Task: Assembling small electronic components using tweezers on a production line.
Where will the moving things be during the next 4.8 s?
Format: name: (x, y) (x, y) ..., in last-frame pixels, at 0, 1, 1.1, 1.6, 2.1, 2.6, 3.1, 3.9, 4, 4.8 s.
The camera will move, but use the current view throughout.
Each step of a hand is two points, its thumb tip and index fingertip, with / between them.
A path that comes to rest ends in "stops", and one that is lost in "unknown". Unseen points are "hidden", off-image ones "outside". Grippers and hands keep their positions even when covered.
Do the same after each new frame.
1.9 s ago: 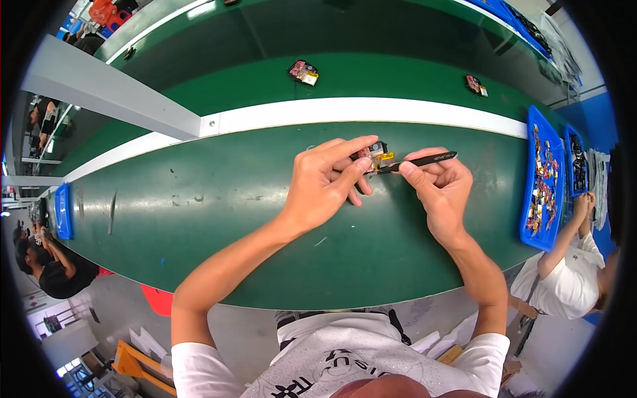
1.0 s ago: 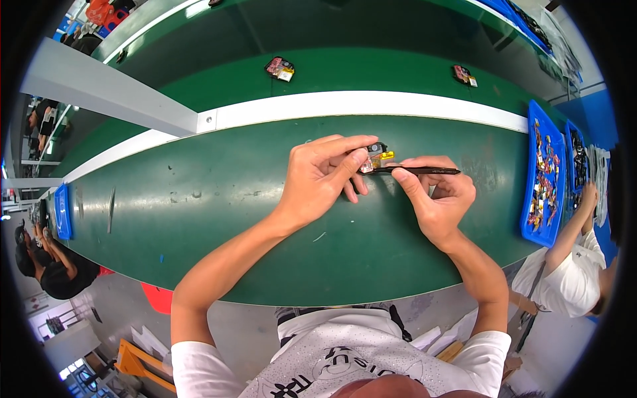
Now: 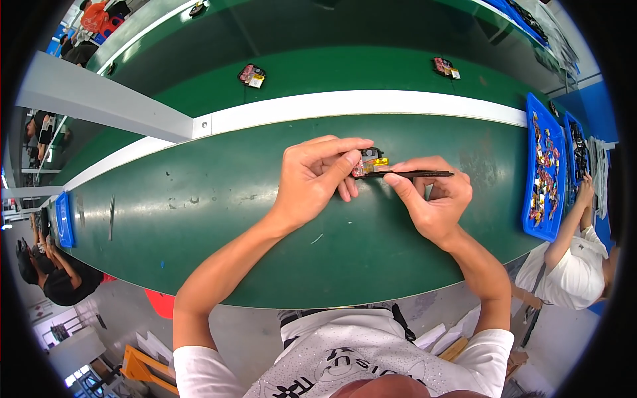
black tweezers: (408, 174) (413, 175) (409, 174) (397, 189) (394, 192) (388, 183) (414, 144) (412, 143) (411, 142) (421, 137)
small black electronic module with battery: (369, 162) (380, 153) (373, 154) (352, 162) (359, 173) (360, 169) (318, 49) (297, 49) stops
small black electronic module with battery: (252, 76) (252, 76) (252, 76) (252, 76) (252, 76) (252, 76) (252, 76) (192, 98) (191, 98) (358, 211)
left hand: (353, 155)/(368, 144) (359, 147)/(374, 139) (355, 146)/(371, 139) (353, 160)/(364, 148) (359, 163)/(367, 150) (356, 155)/(364, 147) (323, 50)/(316, 44) (198, 83)/(192, 87) (194, 86)/(189, 90) (337, 165)/(337, 164)
right hand: (390, 174)/(398, 166) (396, 176)/(406, 166) (393, 176)/(401, 166) (377, 186)/(381, 183) (377, 189)/(382, 186) (375, 180)/(382, 177) (401, 146)/(408, 138) (402, 146)/(407, 138) (399, 146)/(405, 138) (409, 141)/(414, 133)

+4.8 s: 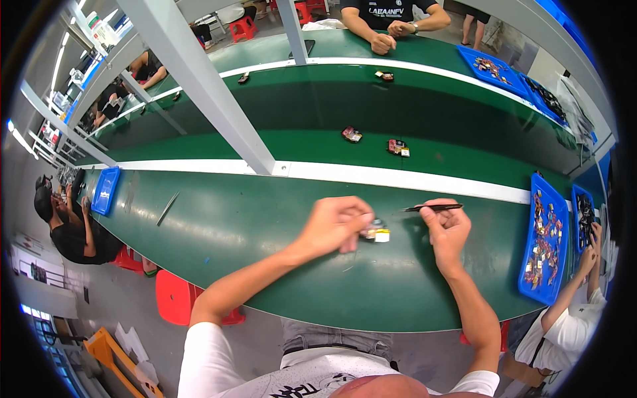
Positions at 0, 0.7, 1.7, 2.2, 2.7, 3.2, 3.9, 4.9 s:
black tweezers: (432, 207) (426, 226) (428, 222) (428, 233) (428, 233) (428, 232) (426, 243) (452, 213)
small black electronic module with battery: (376, 231) (395, 213) (394, 212) (392, 210) (390, 207) (391, 208) (395, 209) (416, 168)
left hand: (368, 217)/(368, 218) (388, 216)/(387, 214) (391, 220)/(394, 213) (390, 215)/(395, 212) (389, 214)/(393, 211) (388, 213)/(394, 213) (392, 215)/(397, 215) (411, 168)/(404, 164)
right hand: (423, 209)/(427, 204) (414, 228)/(421, 222) (419, 225)/(423, 221) (415, 231)/(419, 228) (415, 231)/(420, 228) (414, 232)/(420, 228) (411, 240)/(415, 236) (438, 212)/(443, 208)

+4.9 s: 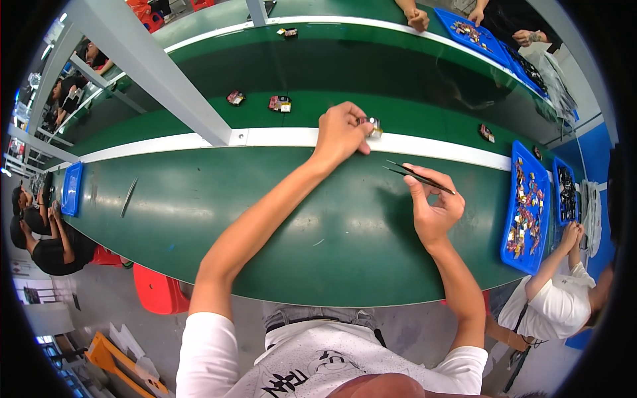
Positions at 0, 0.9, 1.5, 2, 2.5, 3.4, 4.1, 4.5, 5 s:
black tweezers: (420, 177) (395, 176) (396, 177) (399, 175) (413, 170) (388, 188) (400, 185) (402, 186) (397, 191)
small black electronic module with battery: (371, 127) (262, 111) stops
small black electronic module with battery: (280, 103) (260, 105) (286, 112) (352, 166) (367, 173) (362, 175) (354, 170) (351, 172) (347, 170)
left hand: (371, 128)/(364, 124) (256, 93)/(250, 102) (273, 102)/(273, 105) (333, 156)/(334, 155) (350, 169)/(351, 166) (352, 180)/(352, 173) (359, 185)/(361, 176) stops
right hand: (403, 175)/(409, 172) (385, 177)/(389, 172) (385, 177)/(390, 170) (387, 175)/(391, 169) (402, 172)/(407, 167) (379, 190)/(384, 183) (390, 187)/(393, 183) (391, 190)/(395, 185) (386, 192)/(391, 185)

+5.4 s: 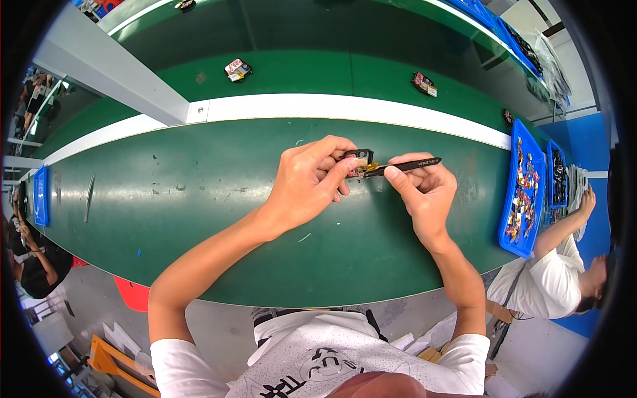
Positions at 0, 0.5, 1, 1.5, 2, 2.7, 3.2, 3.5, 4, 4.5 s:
black tweezers: (403, 166) (401, 167) (408, 175) (404, 186) (407, 179) (404, 194) (402, 203) (397, 202) (388, 196) (392, 178)
small black electronic module with battery: (359, 164) (364, 167) (372, 171) (376, 170) (379, 170) (398, 173) (402, 174) (401, 176) (414, 195) (298, 60)
left hand: (352, 162)/(354, 152) (353, 164)/(356, 150) (359, 166)/(364, 155) (359, 162)/(364, 153) (359, 160)/(365, 154) (362, 165)/(366, 158) (365, 172)/(368, 160) (362, 171)/(367, 162) (356, 167)/(361, 158) (274, 58)/(271, 56)
right hand: (390, 170)/(395, 163) (390, 171)/(393, 165) (390, 176)/(395, 169) (385, 182)/(394, 178) (393, 178)/(401, 173) (384, 190)/(389, 187) (382, 196)/(387, 195) (380, 197)/(385, 195) (374, 192)/(382, 190) (378, 179)/(387, 172)

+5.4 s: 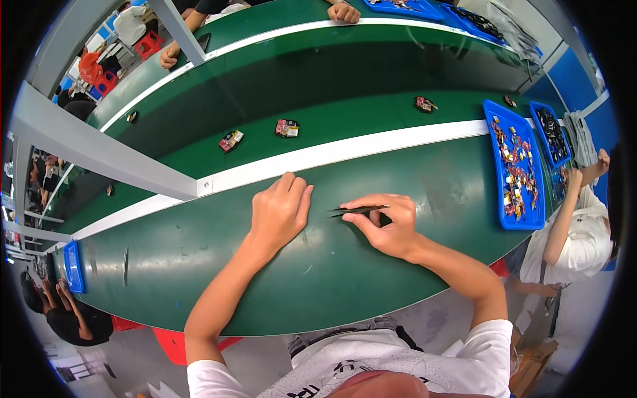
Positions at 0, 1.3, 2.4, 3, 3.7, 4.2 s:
small black electronic module with battery: (287, 127) (287, 127) (287, 127) (236, 143) (310, 189) (321, 198)
left hand: (306, 187)/(300, 191) (309, 187)/(303, 191) (300, 174)/(294, 176) (228, 127)/(222, 133) (291, 174)/(293, 178) (307, 190)/(312, 185)

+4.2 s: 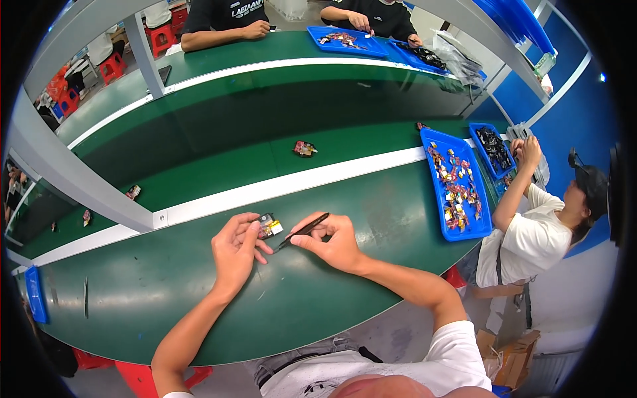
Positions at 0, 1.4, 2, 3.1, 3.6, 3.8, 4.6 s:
small black electronic module with battery: (268, 226) (269, 233) (245, 230) (255, 232) (252, 232) stops

